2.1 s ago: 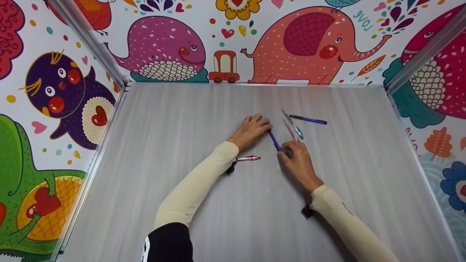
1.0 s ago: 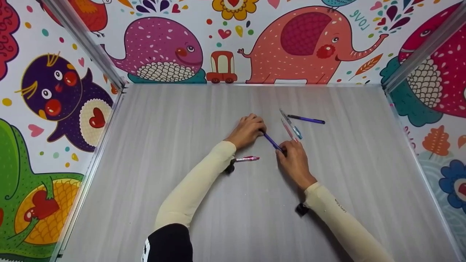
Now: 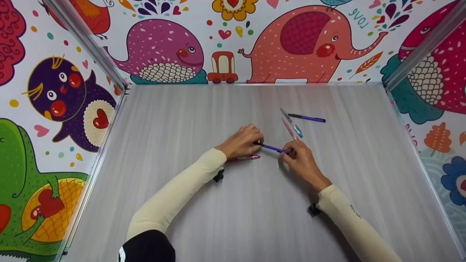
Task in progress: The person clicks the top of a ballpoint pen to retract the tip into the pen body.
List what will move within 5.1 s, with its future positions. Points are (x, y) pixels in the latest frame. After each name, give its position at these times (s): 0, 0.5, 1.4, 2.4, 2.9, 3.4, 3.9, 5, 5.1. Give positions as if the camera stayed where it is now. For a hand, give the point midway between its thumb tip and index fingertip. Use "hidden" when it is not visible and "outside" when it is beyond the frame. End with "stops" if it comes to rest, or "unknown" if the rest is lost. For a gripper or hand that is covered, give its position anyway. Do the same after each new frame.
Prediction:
purple pen with black grip: (270, 147) (272, 149) (276, 153) (272, 161) (270, 161) (269, 160) (267, 157) (242, 145) (239, 144)
left hand: (261, 148) (263, 155) (272, 167) (274, 175) (273, 174) (272, 172) (266, 171) (237, 154) (234, 153)
right hand: (283, 157) (283, 152) (283, 141) (270, 151) (266, 151) (266, 149) (271, 147) (279, 150) (280, 150)

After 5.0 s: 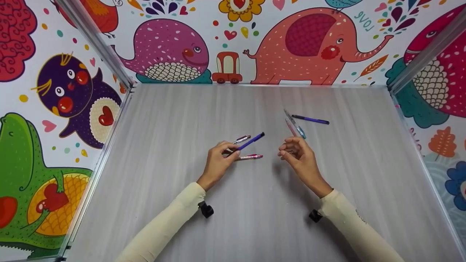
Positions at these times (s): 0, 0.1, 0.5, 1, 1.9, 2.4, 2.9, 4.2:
purple pen with black grip: (245, 145) (242, 144) (232, 141) (226, 138) (225, 139) (221, 138) (220, 137) (217, 136)
left hand: (240, 154) (237, 153) (228, 149) (221, 147) (220, 147) (216, 146) (217, 144) (262, 144)
right hand: (282, 150) (282, 151) (283, 154) (284, 156) (283, 157) (282, 157) (282, 159) (283, 161)

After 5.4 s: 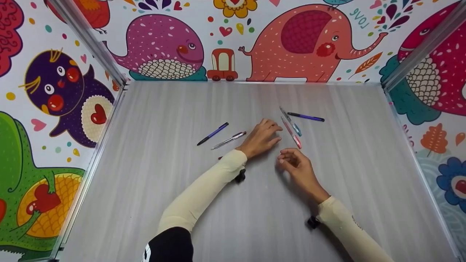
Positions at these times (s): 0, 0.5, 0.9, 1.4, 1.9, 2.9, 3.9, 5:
clear pen with coral-pink top: (291, 132) (291, 132) (293, 134) (294, 135) (291, 140) (287, 141) (283, 145) (280, 153)
left hand: (281, 137) (286, 135) (288, 132) (289, 132) (286, 139) (277, 144) (274, 153) (279, 164)
right hand: (280, 160) (280, 161) (279, 162) (284, 163) (283, 163) (291, 153) (292, 143) (282, 140)

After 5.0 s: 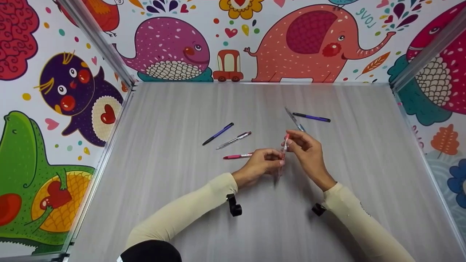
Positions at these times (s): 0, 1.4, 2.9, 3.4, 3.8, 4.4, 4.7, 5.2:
clear pen with coral-pink top: (284, 153) (277, 152) (264, 159) stops
left hand: (284, 164) (279, 163) (260, 168) (260, 170) (260, 171) (266, 164) (272, 159) (278, 154)
right hand: (287, 140) (280, 144) (277, 158) (277, 162) (277, 163) (282, 160) (286, 159) (291, 155)

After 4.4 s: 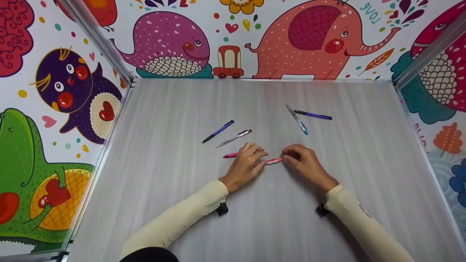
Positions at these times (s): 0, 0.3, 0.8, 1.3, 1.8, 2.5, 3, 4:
left hand: (267, 162) (273, 158) (279, 152) (284, 139) (288, 133) (293, 127) (295, 123) (287, 127)
right hand: (283, 159) (287, 157) (292, 154) (294, 151) (301, 142) (306, 138) stops

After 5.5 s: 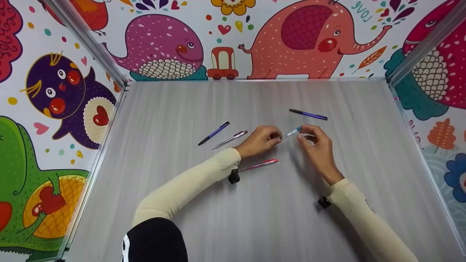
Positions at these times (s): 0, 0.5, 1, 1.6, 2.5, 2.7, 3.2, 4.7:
clear pen with light blue top: (288, 135) (285, 142) (281, 149) (279, 153) (279, 154) (279, 154) (278, 154) (273, 148)
left hand: (281, 143) (282, 151) (281, 157) (280, 160) (280, 161) (280, 162) (280, 161) (270, 157)
right hand: (299, 136) (294, 136) (287, 139) (281, 143) (279, 144) (279, 144) (278, 144) (283, 145)

